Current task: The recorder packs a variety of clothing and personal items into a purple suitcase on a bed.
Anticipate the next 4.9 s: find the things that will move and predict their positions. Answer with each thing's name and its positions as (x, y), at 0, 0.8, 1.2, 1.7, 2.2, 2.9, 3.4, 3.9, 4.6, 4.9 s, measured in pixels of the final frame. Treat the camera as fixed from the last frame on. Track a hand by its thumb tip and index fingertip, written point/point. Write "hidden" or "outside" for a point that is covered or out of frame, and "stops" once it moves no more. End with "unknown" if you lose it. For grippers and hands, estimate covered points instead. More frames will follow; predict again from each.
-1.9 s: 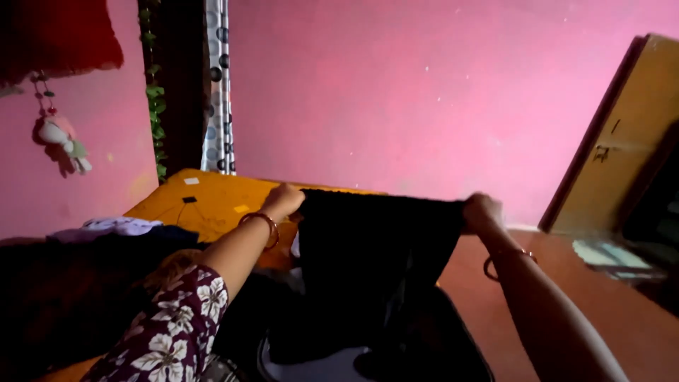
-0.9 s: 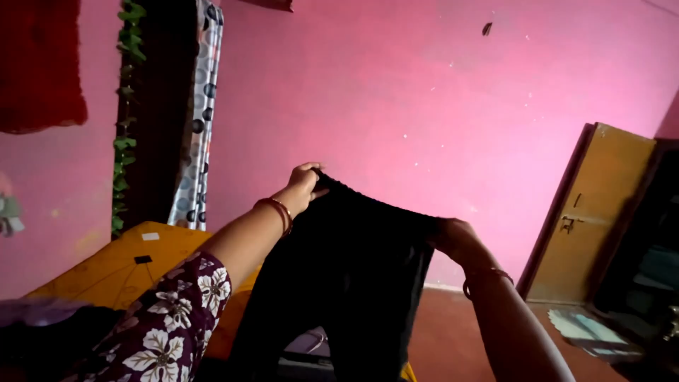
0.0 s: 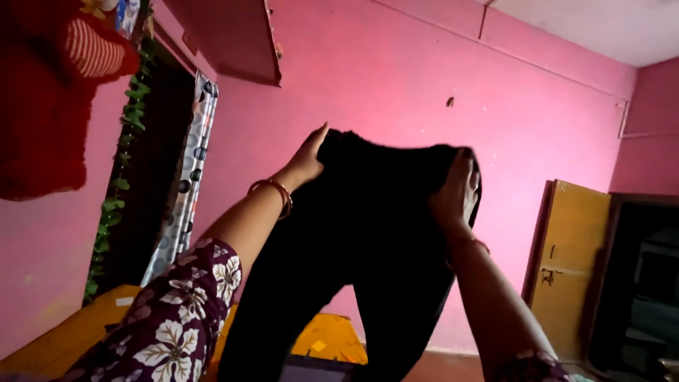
black leggings: (361, 249) (375, 252) (362, 295) (354, 304) (352, 315) (379, 325) (383, 338) (389, 357) (302, 298) (366, 376)
left hand: (315, 167)/(327, 122) (314, 106)/(316, 98) (323, 163)/(327, 171) (376, 199)/(383, 200) (380, 207)/(382, 206) (374, 293)/(370, 271) (368, 329)/(362, 320) (348, 360)/(345, 356) (267, 243)/(269, 211) (287, 305)/(288, 305)
right hand: (428, 185)/(468, 149) (508, 114)/(503, 117) (472, 174)/(466, 167) (401, 199)/(402, 189) (390, 205)/(385, 201) (405, 213)/(414, 207) (424, 222)/(433, 215) (438, 242)/(450, 239) (419, 284)/(418, 289) (497, 341)/(500, 354)

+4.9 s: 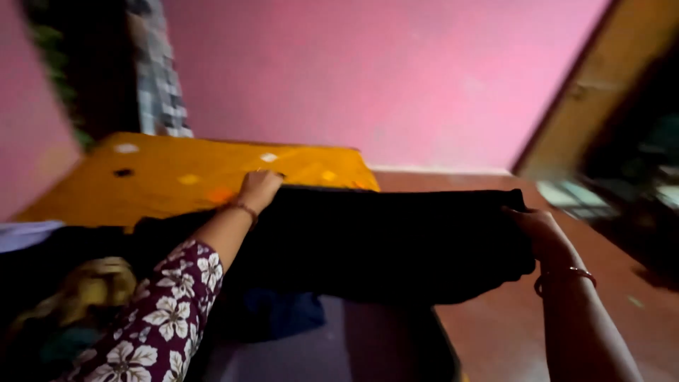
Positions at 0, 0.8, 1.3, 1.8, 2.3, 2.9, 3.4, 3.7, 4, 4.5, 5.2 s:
black leggings: (361, 244) (362, 298) (346, 291) (379, 249) (421, 308) (423, 339) (432, 332) (426, 326) (417, 317) (406, 316) (403, 322)
left hand: (273, 182)/(275, 181) (299, 274)/(304, 270) (285, 248)/(284, 241) (329, 256)/(336, 237) (358, 297)/(368, 279) (332, 301)/(329, 292) (339, 258)/(348, 245) (316, 268)/(330, 252) (293, 258)/(300, 256) (290, 258)/(296, 247) (315, 268)/(318, 252)
right hand: (503, 207)/(503, 217) (451, 241)/(451, 247) (423, 206)/(422, 211) (542, 174)/(537, 165) (661, 295)/(651, 268) (603, 289)/(597, 282) (582, 289)/(577, 282) (577, 271)/(575, 275) (537, 258)/(531, 251) (505, 230)/(503, 241) (462, 218)/(458, 223)

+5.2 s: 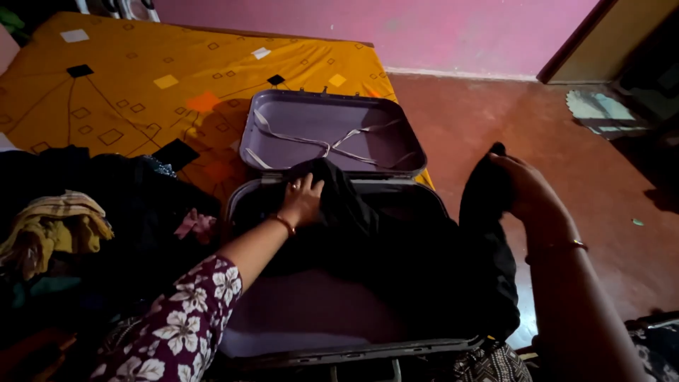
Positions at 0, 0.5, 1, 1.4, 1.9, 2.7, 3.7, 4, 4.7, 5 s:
black leggings: (408, 260) (346, 224) (328, 216) (335, 222) (390, 241) (365, 245) (377, 240) (381, 232) (312, 238) (296, 246)
left hand: (315, 197)/(320, 179) (287, 179)/(287, 167) (282, 203)/(282, 171) (306, 219)/(315, 193) (353, 237)/(356, 213) (332, 227)/(334, 215) (360, 269)/(332, 226) (357, 262)/(338, 226) (257, 236)/(265, 227) (235, 242)/(212, 221)
right hand: (496, 154)/(489, 160) (343, 149)/(340, 140) (382, 216)/(400, 210) (393, 244)/(409, 245) (470, 231)/(457, 229) (366, 271)/(364, 243) (402, 263)/(427, 225) (410, 252)/(437, 220) (357, 238)/(350, 224) (342, 256)/(334, 237)

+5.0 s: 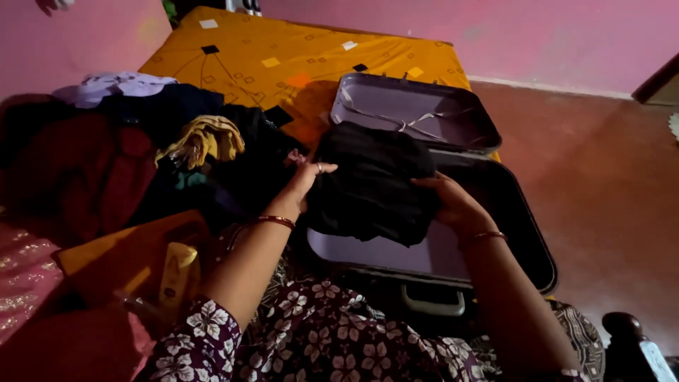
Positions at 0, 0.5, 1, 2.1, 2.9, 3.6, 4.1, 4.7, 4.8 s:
black leggings: (373, 183) (430, 180) (480, 168) (455, 166) (452, 162) (514, 199) stops
folded blue garment: (353, 174) (353, 174) (353, 174) (353, 174) (353, 174) (357, 172) (394, 155) (479, 184) (482, 177)
left hand: (331, 163)/(314, 151) (387, 176)/(382, 157) (436, 188)/(417, 167) (442, 206)/(435, 171) (437, 199)/(425, 168) (353, 213)/(359, 175) (373, 178)/(376, 160) (480, 225)/(484, 199) (484, 228)/(484, 201)
right hand: (415, 179)/(409, 168) (463, 186)/(456, 177) (508, 187)/(520, 170) (460, 204)/(476, 185) (455, 197)/(466, 179) (380, 191)/(402, 182) (404, 169)/(413, 158) (512, 197)/(511, 189) (514, 197)/(513, 187)

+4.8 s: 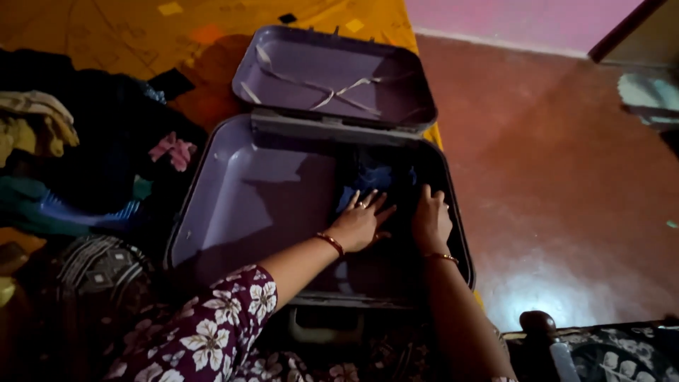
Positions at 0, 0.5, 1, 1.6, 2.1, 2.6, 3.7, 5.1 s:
folded blue garment: (380, 186) (378, 188) (377, 192) (377, 188) (364, 209) (360, 194) (395, 202) (395, 202)
yellow striped cloth: (34, 122) (34, 122) (34, 122) (34, 122) (34, 122) (34, 122) (34, 122) (132, 165)
black garment with white piping: (115, 138) (115, 138) (115, 138) (115, 138) (115, 138) (115, 138) (143, 147) (220, 183)
left hand: (389, 236)/(393, 205) (352, 198)/(356, 164) (362, 190)/(359, 156) (369, 187)/(371, 156) (362, 184)/(356, 158) (324, 208)/(321, 175) (105, 173)/(95, 151) (155, 166)/(150, 156)
right hand: (423, 201)/(424, 188) (415, 204)/(408, 180) (397, 210)/(413, 186) (381, 189)/(403, 166) (370, 195)/(391, 171) (349, 198)/(357, 169) (152, 193)/(161, 182) (286, 187)/(294, 186)

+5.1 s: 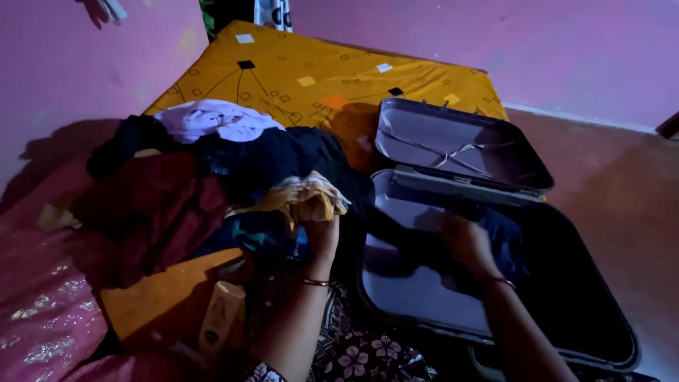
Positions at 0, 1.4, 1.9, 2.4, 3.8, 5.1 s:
yellow striped cloth: (306, 198) (245, 140) (300, 192) stops
black garment with white piping: (377, 218) (499, 182) (502, 250) (567, 274) (450, 231) (470, 239)
left hand: (329, 200)/(325, 192) (281, 160)/(282, 155) (368, 197)/(384, 167) (499, 155)/(490, 150) (459, 310)/(451, 285) (504, 243)/(503, 216)
right hand: (440, 224)/(444, 223) (671, 135)/(640, 140) outside/(678, 232) outside (491, 269)/(489, 264) (516, 245)/(504, 244)

